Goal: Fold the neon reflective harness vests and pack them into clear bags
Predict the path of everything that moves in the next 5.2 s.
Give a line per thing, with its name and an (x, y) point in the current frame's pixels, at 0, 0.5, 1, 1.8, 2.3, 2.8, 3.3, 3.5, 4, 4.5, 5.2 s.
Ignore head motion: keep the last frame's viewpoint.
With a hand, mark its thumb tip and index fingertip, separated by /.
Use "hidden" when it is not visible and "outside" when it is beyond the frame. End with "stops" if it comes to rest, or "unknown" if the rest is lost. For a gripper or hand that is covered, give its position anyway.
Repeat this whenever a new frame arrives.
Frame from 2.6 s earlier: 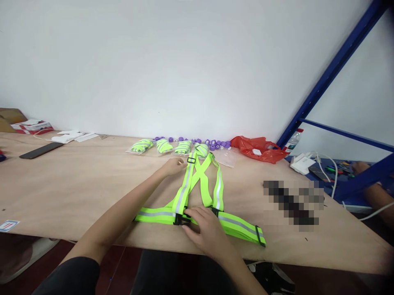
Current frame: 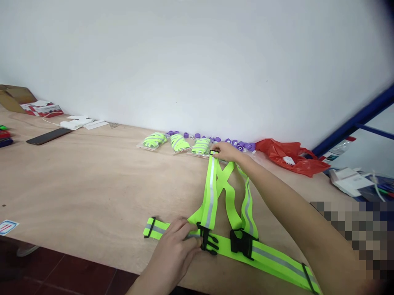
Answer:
unfolded neon reflective harness vest with black buckle: (223, 218) (222, 218) (224, 228) (227, 226) (229, 226) (233, 226) stops
left hand: (200, 242)/(206, 245) (200, 240)/(206, 245) (197, 258)/(201, 262) (201, 260)/(204, 257) (203, 263)/(208, 254) (218, 264)/(220, 253) (220, 266)/(220, 255) (221, 270)/(223, 261) (224, 269)/(222, 257) (227, 264)/(225, 252) (228, 268)/(227, 250)
right hand: (214, 155)/(211, 153) (213, 153)/(209, 149) (215, 159)/(212, 155) (263, 271)/(260, 241) (259, 267)/(253, 241) (261, 268)/(255, 245) (262, 269)/(257, 247) (261, 269)/(257, 249) (261, 272)/(256, 251) (276, 270)/(271, 250) (261, 273)/(255, 249)

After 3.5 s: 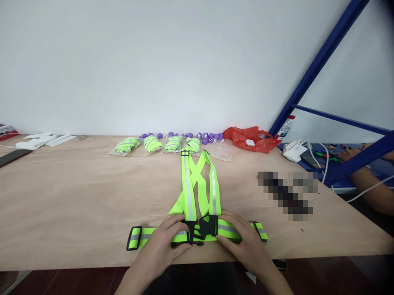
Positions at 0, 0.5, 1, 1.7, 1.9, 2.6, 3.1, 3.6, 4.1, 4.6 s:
left hand: (188, 242)/(189, 234) (189, 240)/(188, 231) (191, 235)/(189, 227) (193, 238)/(192, 224) (195, 239)/(194, 224) (154, 244)/(151, 218) (137, 252)/(145, 222) (143, 244)/(155, 225) (147, 247)/(152, 229) (141, 241)/(149, 216)
right hand: (220, 232)/(217, 218) (220, 234)/(216, 219) (228, 228)/(227, 215) (220, 235)/(217, 218) (217, 237)/(214, 220) (246, 226)/(244, 203) (256, 235)/(245, 215) (259, 234)/(245, 217) (268, 241)/(249, 218) (262, 234)/(253, 215)

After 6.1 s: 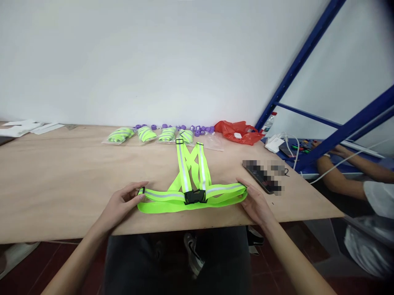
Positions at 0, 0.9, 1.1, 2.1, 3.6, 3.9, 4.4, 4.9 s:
left hand: (146, 192)/(150, 183) (138, 207)/(148, 192) (134, 206)/(145, 193) (155, 203)/(161, 199) (152, 197)/(156, 189) (168, 208)/(164, 191) (193, 212)/(186, 189) (179, 206)/(174, 187)
right hand: (246, 186)/(238, 179) (243, 204)/(234, 191) (245, 205)/(235, 192) (246, 202)/(242, 192) (242, 195)/(237, 190) (232, 200)/(231, 189) (211, 208)/(216, 188) (221, 203)/(228, 189)

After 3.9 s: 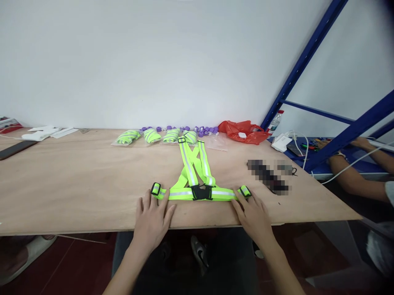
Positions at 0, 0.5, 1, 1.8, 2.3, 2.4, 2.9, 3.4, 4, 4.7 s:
left hand: (171, 206)/(168, 190) (195, 210)/(189, 188) (181, 205)/(177, 186) (161, 200)/(160, 183) (157, 209)/(154, 188) (157, 209)/(153, 187) (177, 206)/(175, 189) (179, 206)/(179, 187) (184, 220)/(183, 194) (182, 204)/(181, 198)
right hand: (235, 200)/(234, 189) (214, 206)/(219, 187) (224, 202)/(231, 189) (237, 204)/(237, 190) (246, 210)/(247, 196) (249, 208)/(248, 194) (213, 212)/(210, 194) (214, 210)/(211, 195) (189, 172)/(191, 161) (196, 164)/(193, 164)

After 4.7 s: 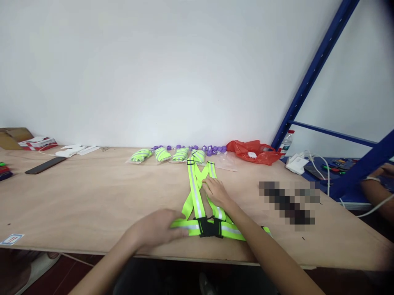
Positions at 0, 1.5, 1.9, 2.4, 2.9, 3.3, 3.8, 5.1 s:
unfolded neon reflective harness vest with black buckle: (206, 203) (207, 206) (207, 206) (206, 207) (206, 206) (206, 205) (207, 216) (206, 211)
left hand: (190, 229)/(189, 222) (188, 159)/(186, 160) (188, 162)/(190, 160) (187, 161)/(188, 161) (186, 155)/(185, 157) (188, 159)/(187, 159) (190, 163)/(191, 160) (188, 158)/(188, 161)
right hand: (205, 184)/(202, 184) (201, 185)/(199, 180) (195, 193)/(193, 193) (184, 221)/(182, 198) stops

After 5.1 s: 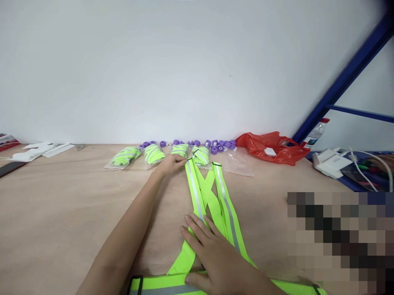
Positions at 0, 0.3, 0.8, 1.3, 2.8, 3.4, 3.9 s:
left hand: (187, 161)/(187, 164) (187, 161)/(187, 163) (183, 159)/(182, 161) (184, 165)/(180, 166) (189, 163)/(187, 160) (190, 160)/(187, 159) (193, 161)/(190, 156)

